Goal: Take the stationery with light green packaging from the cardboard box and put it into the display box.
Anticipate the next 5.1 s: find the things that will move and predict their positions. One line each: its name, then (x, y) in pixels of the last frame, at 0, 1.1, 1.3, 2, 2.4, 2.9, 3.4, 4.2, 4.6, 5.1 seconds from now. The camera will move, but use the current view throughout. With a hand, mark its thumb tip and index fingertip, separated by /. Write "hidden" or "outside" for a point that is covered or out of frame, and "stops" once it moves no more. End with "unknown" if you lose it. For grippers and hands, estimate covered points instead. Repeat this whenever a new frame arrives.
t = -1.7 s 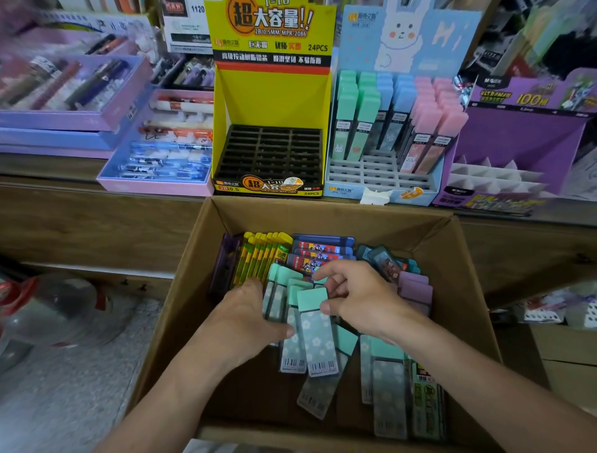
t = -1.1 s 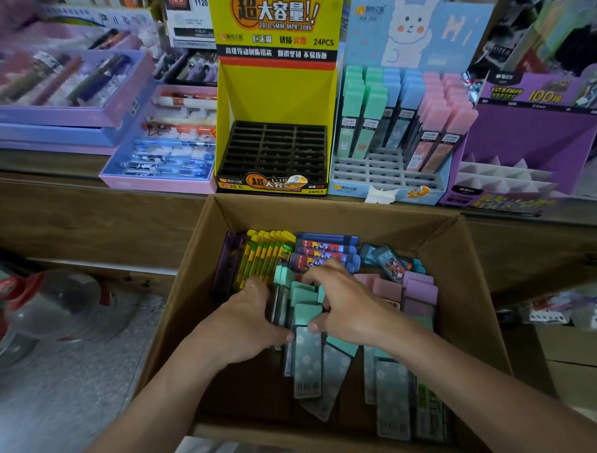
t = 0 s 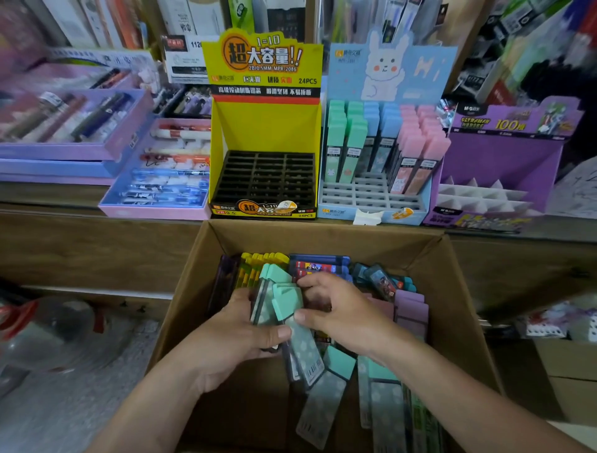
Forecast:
light green pencil lead case: (299, 336) (337, 266) (335, 259) (322, 187) (244, 129) (225, 106) (221, 112) (222, 121) (206, 111) (206, 111)
light green pencil lead case: (286, 332) (302, 270) (295, 263) (253, 242) (202, 233) (199, 245) (192, 246) (197, 245) (209, 247) (210, 237)
light green pencil lead case: hidden (285, 269) (275, 263) (227, 246) (178, 238) (176, 252) (170, 253) (176, 254) (186, 254) (190, 249)
light green pencil lead case: hidden (267, 267) (256, 264) (209, 254) (157, 250) (158, 264) (152, 266) (157, 265) (168, 266) (167, 261)
left hand: (293, 336)/(277, 298) (318, 292)/(319, 279) (309, 284)/(302, 270) (263, 252)/(264, 243) (209, 239)/(219, 233) (206, 244)/(218, 247) (195, 245)/(214, 247) (200, 248)/(228, 254) (200, 257)/(231, 246) (209, 241)/(234, 238)
right hand: (293, 311)/(295, 281) (337, 243)/(336, 247) (341, 239)/(339, 230) (339, 180)/(336, 165) (268, 113)/(267, 101) (247, 97)/(242, 83) (242, 105)/(236, 92) (251, 107)/(234, 91) (241, 141)/(225, 131) (211, 215)/(207, 189)

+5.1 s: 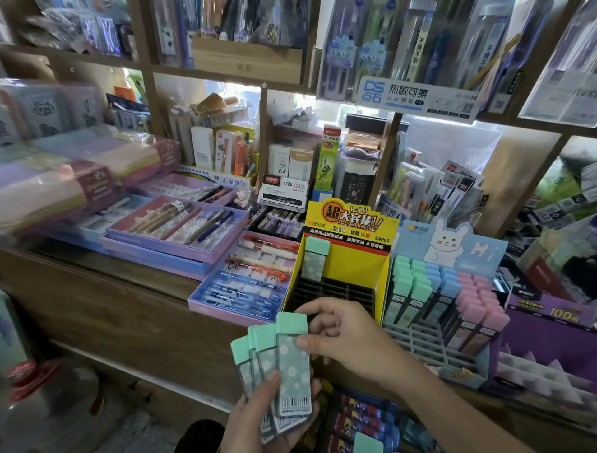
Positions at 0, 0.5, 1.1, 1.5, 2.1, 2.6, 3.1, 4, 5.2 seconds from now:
light green pencil lead case: (294, 364) (326, 273) (317, 259) (313, 262) (312, 264) (312, 262) (312, 262) hidden hidden
light green pencil lead case: (267, 367) (274, 376) (270, 376) (272, 377) (275, 375) (279, 373) (287, 369) (316, 262) (311, 268)
light green pencil lead case: hidden (251, 372) (248, 372) (249, 373) (250, 372) (252, 370) (257, 368) (267, 379) (272, 381)
left hand: (289, 366)/(304, 364) (279, 370)/(296, 370) (279, 373)/(294, 378) (283, 373)/(296, 380) (280, 371)/(292, 372) (281, 374)/(293, 370) (277, 363)/(286, 365) (272, 364)/(291, 378) (279, 369)/(293, 381)
right hand: (294, 341)/(294, 315) (341, 258)/(344, 250) (329, 251)/(329, 242) (324, 256)/(322, 244) (327, 258)/(320, 239) (316, 290)/(310, 273) (288, 344)/(290, 318) (326, 253)/(331, 242) (323, 261)/(317, 246)

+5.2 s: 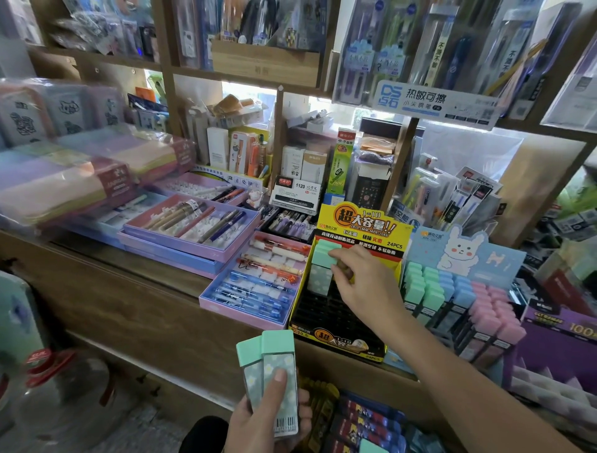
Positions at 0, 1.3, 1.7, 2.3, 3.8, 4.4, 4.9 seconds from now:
light green pencil lead case: (280, 382) (327, 280) (325, 274) (319, 278) (342, 282) (342, 282) hidden
light green pencil lead case: (253, 377) (268, 387) (268, 388) (269, 388) (298, 305) (315, 268) (322, 274)
left hand: (288, 370)/(301, 384) (282, 368)/(304, 380) (283, 369)/(305, 383) (284, 368)/(305, 384) (311, 299)/(321, 294) (321, 264)/(331, 252) (318, 273)/(326, 262)
right hand: (334, 265)/(328, 250) (342, 269)/(346, 260) (338, 268)/(340, 256) (328, 273)/(329, 258) (408, 451)/(412, 445) stops

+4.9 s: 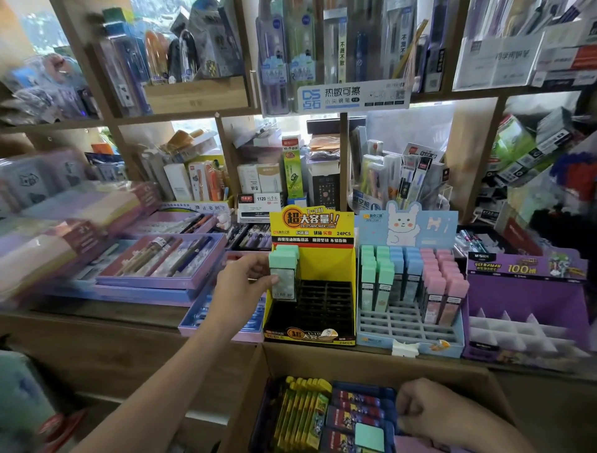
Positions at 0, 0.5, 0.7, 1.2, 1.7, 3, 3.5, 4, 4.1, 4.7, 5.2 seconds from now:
light green pencil lead case: hidden hidden hidden hidden hidden outside outside outside outside outside (309, 405)
light green pencil lead case: hidden hidden hidden hidden hidden outside outside outside outside outside (270, 398)
light green pencil lead case: hidden hidden hidden hidden hidden outside outside outside outside outside (281, 383)
left hand: (277, 277)/(280, 265) (272, 281)/(270, 271) (272, 281)/(271, 271) (278, 284)/(268, 272) (274, 260)/(271, 268) outside outside outside outside (342, 442)/(351, 438) (298, 391)/(326, 397)
right hand: (394, 425)/(398, 415) (396, 426)/(399, 417) (396, 425)/(399, 418) (395, 423)/(398, 416) (396, 423)/(398, 415) outside outside outside outside outside/(353, 425) (308, 374)/(312, 365)

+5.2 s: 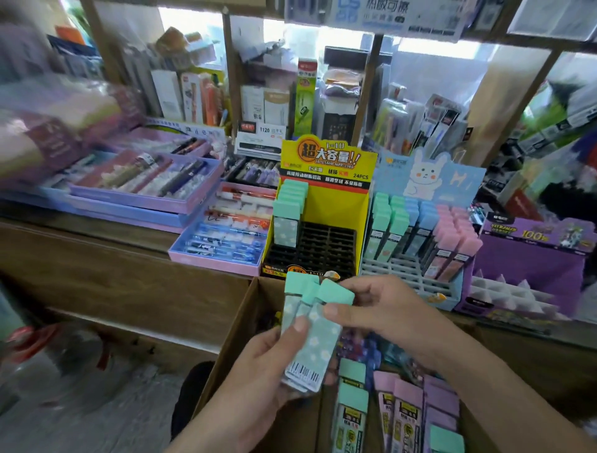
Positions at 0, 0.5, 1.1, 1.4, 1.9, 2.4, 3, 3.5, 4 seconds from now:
light green pencil lead case: (319, 336) (315, 245) (282, 221) (282, 223) (283, 226) (280, 225) (280, 225) hidden hidden
light green pencil lead case: (303, 322) (238, 283) (225, 285) (228, 285) (232, 284) (244, 287) (299, 212) (281, 227) (278, 230)
light green pencil lead case: (293, 313) (223, 274) (208, 279) (210, 278) (211, 276) (220, 278) (223, 281) stops
left hand: (309, 322)/(332, 331) (241, 277)/(259, 280) (229, 279)/(243, 279) (231, 279)/(243, 280) (235, 278)/(247, 279) (248, 278)/(254, 280) (227, 281)/(252, 289) stops
right hand: (321, 308)/(320, 301) (331, 232)/(337, 222) (297, 212)/(297, 198) (296, 217)/(293, 199) (296, 220)/(289, 202) (261, 266)/(260, 262) (319, 210)/(322, 206) (298, 227)/(301, 220) (292, 222)/(297, 210)

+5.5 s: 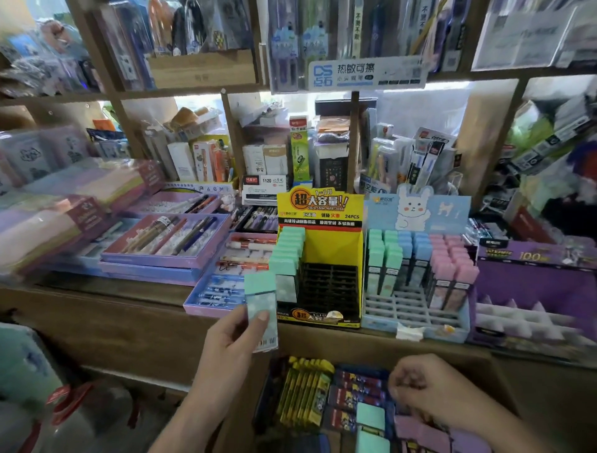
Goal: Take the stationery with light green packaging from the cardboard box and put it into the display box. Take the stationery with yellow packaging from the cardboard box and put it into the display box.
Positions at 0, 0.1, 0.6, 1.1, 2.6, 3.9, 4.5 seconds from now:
light green pencil lead case: (262, 311) (262, 297) (269, 277) (277, 279) (280, 286) stops
pair of green labeled lead cases: (371, 432) (371, 432) (371, 432) (371, 432) (371, 432) outside outside
left hand: (264, 312)/(275, 307) (268, 301)/(277, 292) (272, 286)/(273, 270) (266, 286)/(260, 277) (358, 394)/(359, 374) outside outside/(377, 437)
right hand: (390, 396)/(393, 398) (393, 397)/(395, 399) (396, 399)/(397, 402) (397, 398)/(397, 401) (431, 426)/(426, 423) outside outside/(390, 438)

